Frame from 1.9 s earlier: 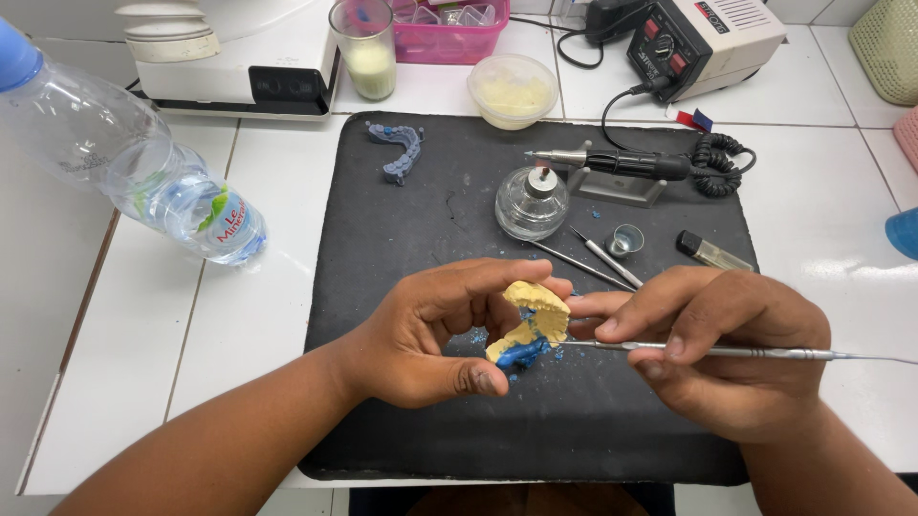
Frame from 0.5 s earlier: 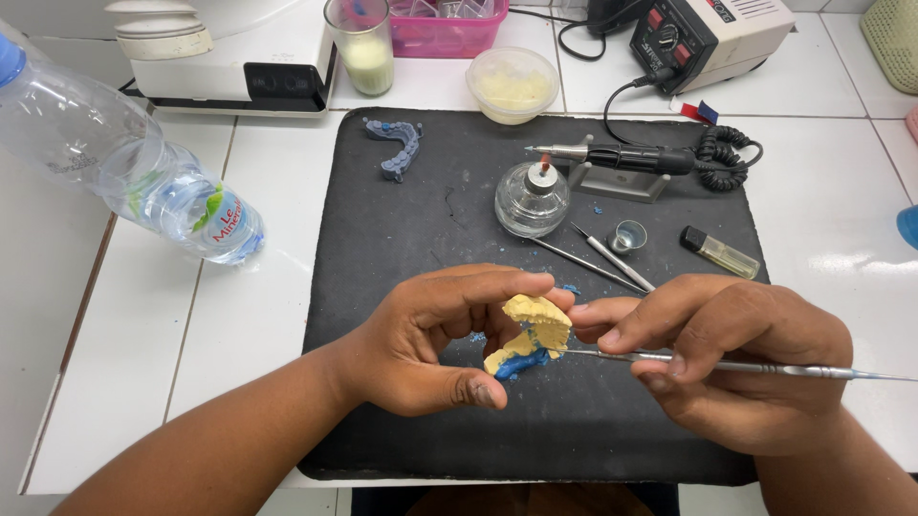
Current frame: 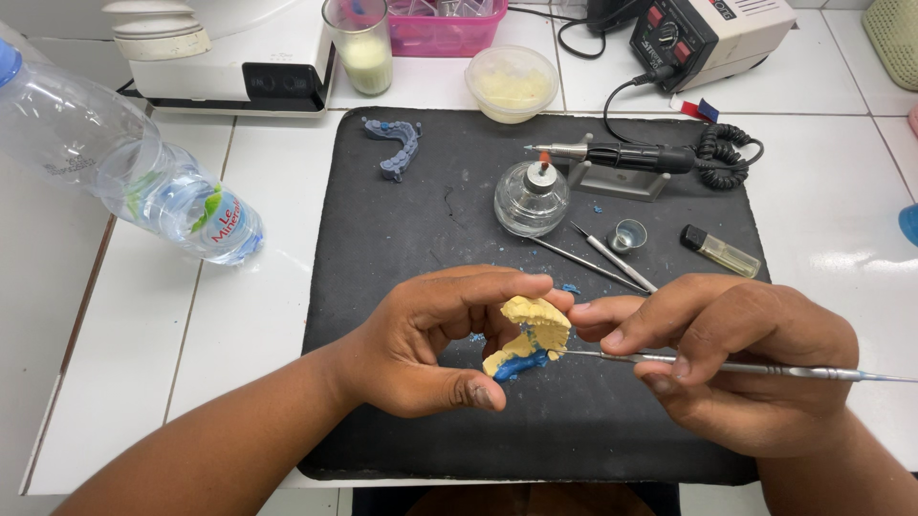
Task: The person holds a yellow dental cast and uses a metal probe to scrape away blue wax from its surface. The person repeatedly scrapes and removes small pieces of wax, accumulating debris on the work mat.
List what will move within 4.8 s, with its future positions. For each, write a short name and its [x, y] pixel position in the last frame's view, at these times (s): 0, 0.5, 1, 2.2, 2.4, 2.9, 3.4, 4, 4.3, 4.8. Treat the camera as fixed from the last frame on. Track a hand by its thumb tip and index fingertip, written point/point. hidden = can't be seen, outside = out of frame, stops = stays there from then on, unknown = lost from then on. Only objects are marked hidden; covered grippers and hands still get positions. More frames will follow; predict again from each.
yellow dental cast with blue wax: [536, 334] [523, 300] [500, 267] [490, 252] [487, 237] [501, 244] [523, 319] [528, 343] stops
metal dental probe with curved tip: [739, 367] [741, 306] [613, 299] [662, 243] [662, 197] [659, 190] [728, 352] [731, 381] [733, 385] [729, 388]
left hand: [496, 408]/[539, 288] [488, 370]/[510, 246] [470, 342]/[485, 217] [481, 321]/[474, 193] [485, 299]/[467, 183] [493, 305]/[481, 188] [478, 387]/[525, 262] [484, 417]/[538, 297] stops
right hand: [645, 364]/[678, 360] [651, 319]/[678, 316] [559, 332]/[562, 321] [596, 248]/[610, 239] [608, 186]/[624, 178] [609, 174]/[627, 167] [651, 347]/[680, 324] [642, 381]/[671, 362] [644, 382]/[670, 367] [643, 384]/[666, 370]

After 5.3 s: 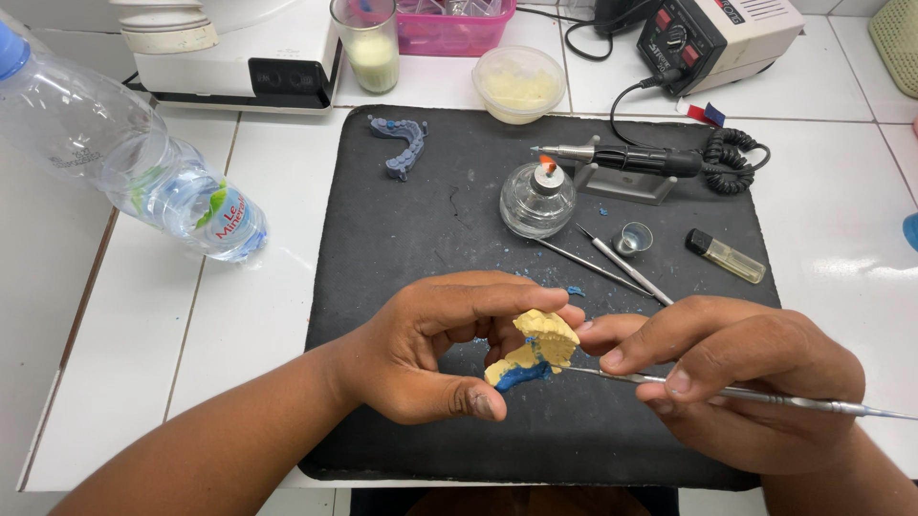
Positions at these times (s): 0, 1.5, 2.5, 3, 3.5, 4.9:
yellow dental cast with blue wax: [541, 347] [520, 342] [490, 258] stops
metal dental probe with curved tip: [740, 393] [750, 215] [655, 189] [657, 190] [665, 190] [616, 253]
left hand: [498, 421]/[548, 302] [521, 422]/[537, 305] [505, 327]/[477, 215] [503, 324]/[474, 212] stops
right hand: [649, 387]/[674, 373] [700, 202]/[710, 191] [600, 178]/[608, 170] [600, 180]/[607, 171] [611, 184]/[619, 178] [565, 273]/[572, 266]

